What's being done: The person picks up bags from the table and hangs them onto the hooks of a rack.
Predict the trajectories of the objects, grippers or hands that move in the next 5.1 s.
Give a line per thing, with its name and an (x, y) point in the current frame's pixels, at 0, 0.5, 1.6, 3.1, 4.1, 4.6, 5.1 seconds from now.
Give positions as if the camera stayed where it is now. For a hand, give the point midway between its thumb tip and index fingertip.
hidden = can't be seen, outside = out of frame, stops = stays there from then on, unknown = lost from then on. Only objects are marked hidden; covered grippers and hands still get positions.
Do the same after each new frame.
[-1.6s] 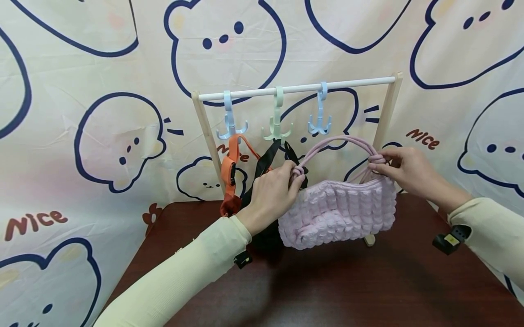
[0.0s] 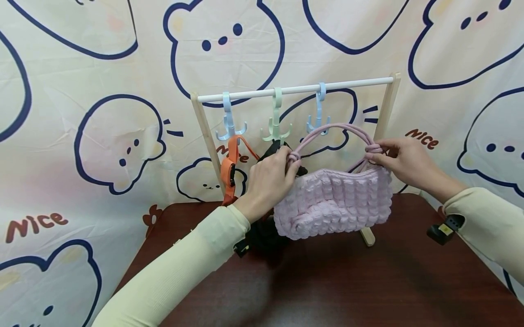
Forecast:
lilac quilted handbag: (334, 201) (332, 197) (329, 195) (328, 201) (326, 207) stops
right hand: (363, 155) (361, 150) (354, 150) (350, 157) (349, 166) (348, 169) (345, 171)

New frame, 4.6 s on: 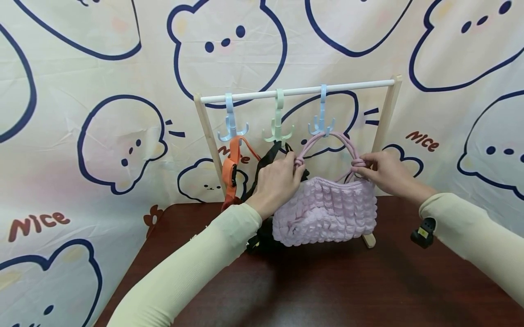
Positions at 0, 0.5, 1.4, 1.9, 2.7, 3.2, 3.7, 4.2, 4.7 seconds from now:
left hand: (295, 166) (296, 168) (299, 171) (301, 173) (303, 173) (303, 175) (301, 177) stops
right hand: (349, 170) (346, 172) (342, 174) (340, 176) (338, 176) (337, 178) (337, 175) (339, 172) (339, 168)

